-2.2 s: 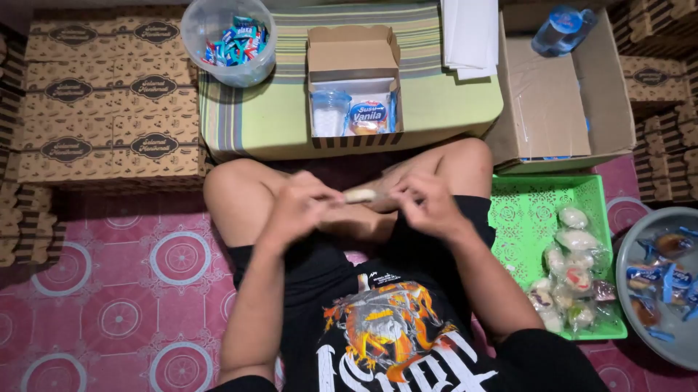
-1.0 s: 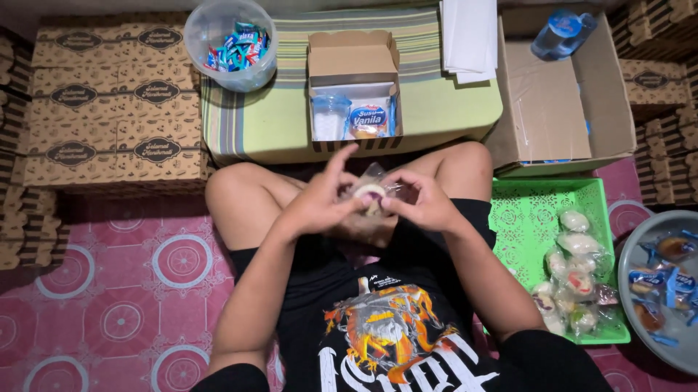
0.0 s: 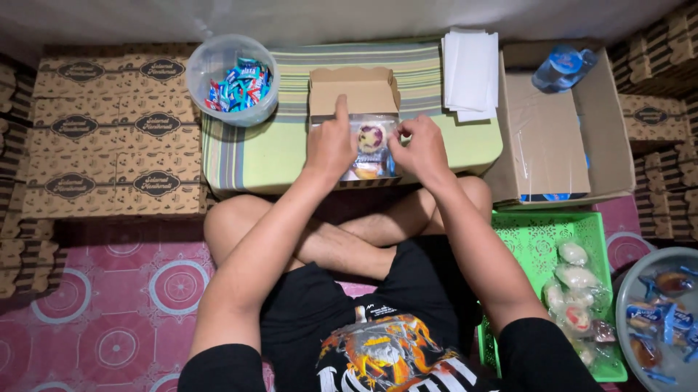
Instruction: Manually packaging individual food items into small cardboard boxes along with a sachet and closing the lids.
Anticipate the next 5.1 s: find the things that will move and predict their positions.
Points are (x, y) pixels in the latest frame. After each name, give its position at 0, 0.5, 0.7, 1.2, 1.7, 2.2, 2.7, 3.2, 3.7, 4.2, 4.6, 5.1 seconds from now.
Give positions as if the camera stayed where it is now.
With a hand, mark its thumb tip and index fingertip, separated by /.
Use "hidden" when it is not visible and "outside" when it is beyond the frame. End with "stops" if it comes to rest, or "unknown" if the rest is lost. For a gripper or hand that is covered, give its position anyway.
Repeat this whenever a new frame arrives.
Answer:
red and blue candy sachet: hidden hidden hidden hidden hidden (226, 76) (325, 122) (376, 168) (376, 166) (373, 176) (376, 177) (379, 165)
left hand: (354, 135)/(340, 97) (361, 151)/(351, 145) (344, 124)/(339, 120) (257, 91)/(247, 80) (253, 94)/(258, 94) (241, 94)/(235, 77) (314, 127)/(322, 119) (370, 167)/(370, 164) (361, 158)/(363, 154) (366, 165)/(366, 150) (368, 176)/(373, 170) (369, 165)/(365, 157)
right hand: (391, 137)/(399, 139) (391, 140)/(407, 120) (410, 123)/(425, 115) (414, 138)/(423, 144) stops

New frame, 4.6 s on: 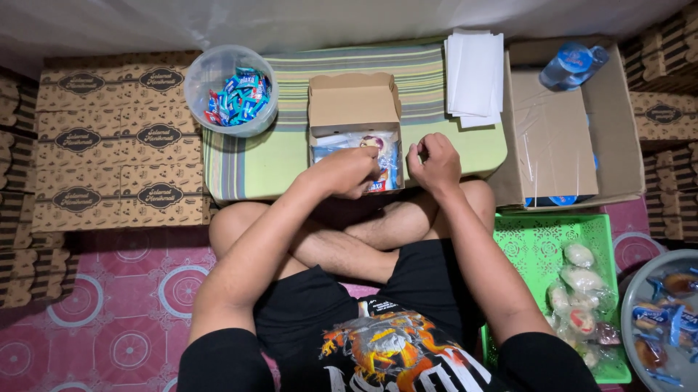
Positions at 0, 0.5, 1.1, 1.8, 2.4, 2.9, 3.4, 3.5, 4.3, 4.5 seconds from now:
red and blue candy sachet: (377, 185) (380, 172) (381, 170) (373, 167) (373, 167) (373, 167) (373, 167) (373, 167) hidden hidden
printed brown snack box: (354, 135) (354, 135) (354, 135) (358, 136) (357, 130) (356, 129) (358, 134) (357, 135) (359, 153) (360, 154)
left hand: (369, 185)/(374, 177) (369, 172)/(366, 165) (371, 176)/(364, 171) (304, 120)/(310, 125) (317, 118)/(315, 116) (323, 117)/(314, 117) (306, 126)/(309, 123) (306, 123)/(310, 121) (309, 148)/(312, 121) (306, 147)/(312, 122)
right hand: (414, 148)/(422, 154) (414, 147)/(422, 154) (414, 147)/(422, 154) (413, 107)/(407, 110) (396, 99)/(396, 101) (409, 97)/(402, 95) (407, 126)/(405, 109) (407, 125)/(405, 108) (408, 140)/(399, 116) (411, 141)/(401, 118)

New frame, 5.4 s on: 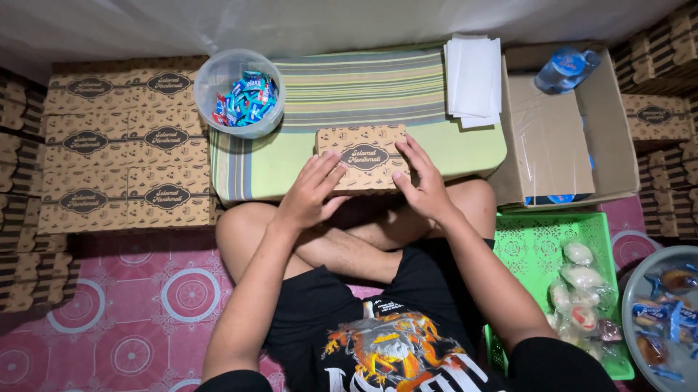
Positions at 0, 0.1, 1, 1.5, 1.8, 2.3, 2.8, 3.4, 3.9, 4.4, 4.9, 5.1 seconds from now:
printed brown snack box: (363, 159) (362, 159) (363, 160) (363, 160) (365, 162) (368, 163) (366, 162) (366, 162) (357, 175) (269, 215) (50, 134) (38, 102)
left hand: (349, 195)/(347, 165) (346, 194)/(334, 157) (329, 198)/(303, 186) (335, 185)/(318, 162) (388, 194)/(364, 142) (352, 199)/(363, 145) (362, 170)/(334, 132) (339, 162)/(319, 140) (305, 173)/(306, 160) (281, 244)/(255, 231) (59, 153)/(52, 189) (28, 113)/(37, 148)
right hand: (393, 176)/(397, 143) (392, 176)/(395, 143) (374, 188)/(388, 153) (375, 193)/(389, 157) (378, 194)/(389, 158) (388, 197)/(391, 163) (390, 196)/(391, 163) (403, 175)/(406, 145) (389, 192)/(403, 162) (319, 234)/(323, 193) (333, 246)/(335, 219) (331, 244)/(332, 220)

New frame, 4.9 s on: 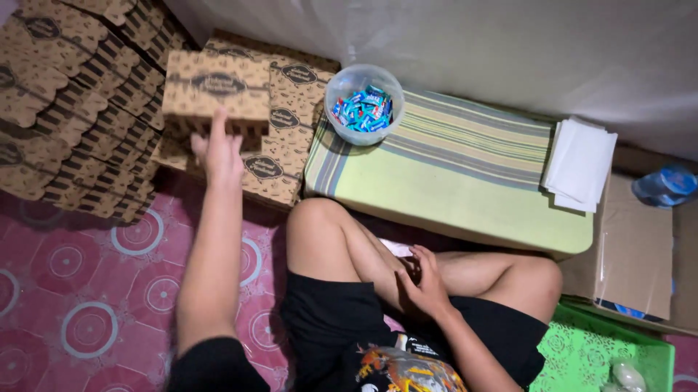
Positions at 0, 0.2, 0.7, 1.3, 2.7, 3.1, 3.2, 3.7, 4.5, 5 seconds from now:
printed brown snack box: (217, 91) (216, 63) (225, 45) (239, 47) stops
printed brown snack box: outside outside outside outside outside outside outside outside outside (501, 211)
left hand: (220, 109)/(194, 134) (209, 70)/(196, 97) (216, 55)/(222, 63) (230, 69)/(216, 70) (406, 286)/(408, 273) unknown
right hand: (400, 273)/(411, 249) (399, 270)/(408, 248) (405, 268)/(408, 247) (403, 269)/(404, 249) outside outside outside outside outside (576, 214)/(552, 205)

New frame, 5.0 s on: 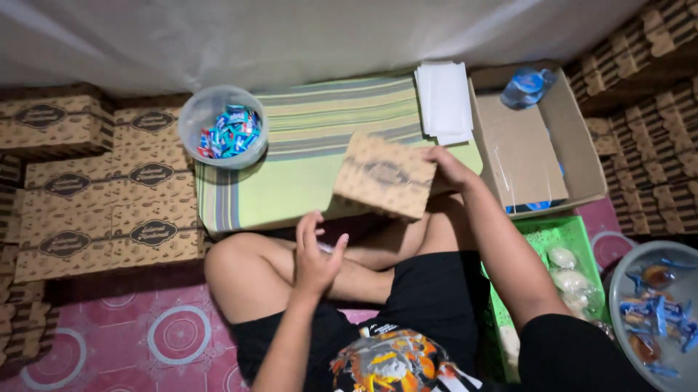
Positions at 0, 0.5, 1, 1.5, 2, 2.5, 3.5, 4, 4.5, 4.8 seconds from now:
printed brown snack box: (385, 176) (358, 183) (365, 183) (352, 159) (354, 165) (355, 163) (356, 181) (354, 167) (345, 146) (341, 146)
left hand: (350, 241)/(322, 214) (333, 233)/(312, 190) (322, 190)/(319, 145) (297, 135)/(309, 139) (307, 144)/(311, 150) (307, 144)/(307, 143) (307, 137)/(300, 160) (307, 125)/(298, 144) (305, 139)/(302, 137) (300, 159)/(289, 154)
right hand: (427, 157)/(410, 157) (400, 209)/(404, 130) (392, 216)/(395, 136) (400, 189)/(394, 145) (391, 136)/(388, 141) (398, 136)/(394, 133) (416, 131)/(427, 113) (410, 120)/(423, 99) (383, 142)/(389, 120) (420, 134)/(434, 119)

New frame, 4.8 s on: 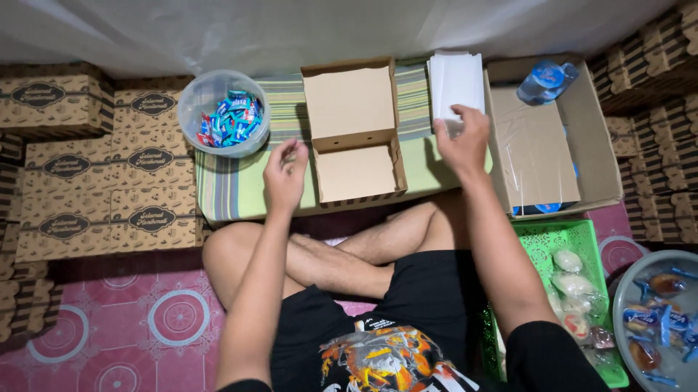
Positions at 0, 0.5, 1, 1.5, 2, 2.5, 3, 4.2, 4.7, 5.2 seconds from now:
white paper napkin: (457, 87) (462, 88) (470, 89) (408, 137) (377, 179) (366, 224) (349, 215) (346, 221) (358, 250) (356, 252)
left hand: (307, 146)/(296, 140) (313, 213)/(306, 206) (333, 219)/(328, 212) (343, 200)/(374, 173) (341, 213)/(353, 193) (354, 229)/(346, 214) (332, 225)/(317, 214) (343, 234)/(341, 227) (346, 245)/(342, 241) (344, 248)/(337, 240)
right hand: (434, 123)/(450, 108) (446, 126)/(457, 119) (472, 112)/(475, 109) (463, 166)/(444, 142) (452, 185)/(444, 178) (404, 219)/(392, 214) (393, 208)/(393, 205) (353, 248)/(349, 241) (375, 230)/(374, 216) (373, 235)/(368, 238)

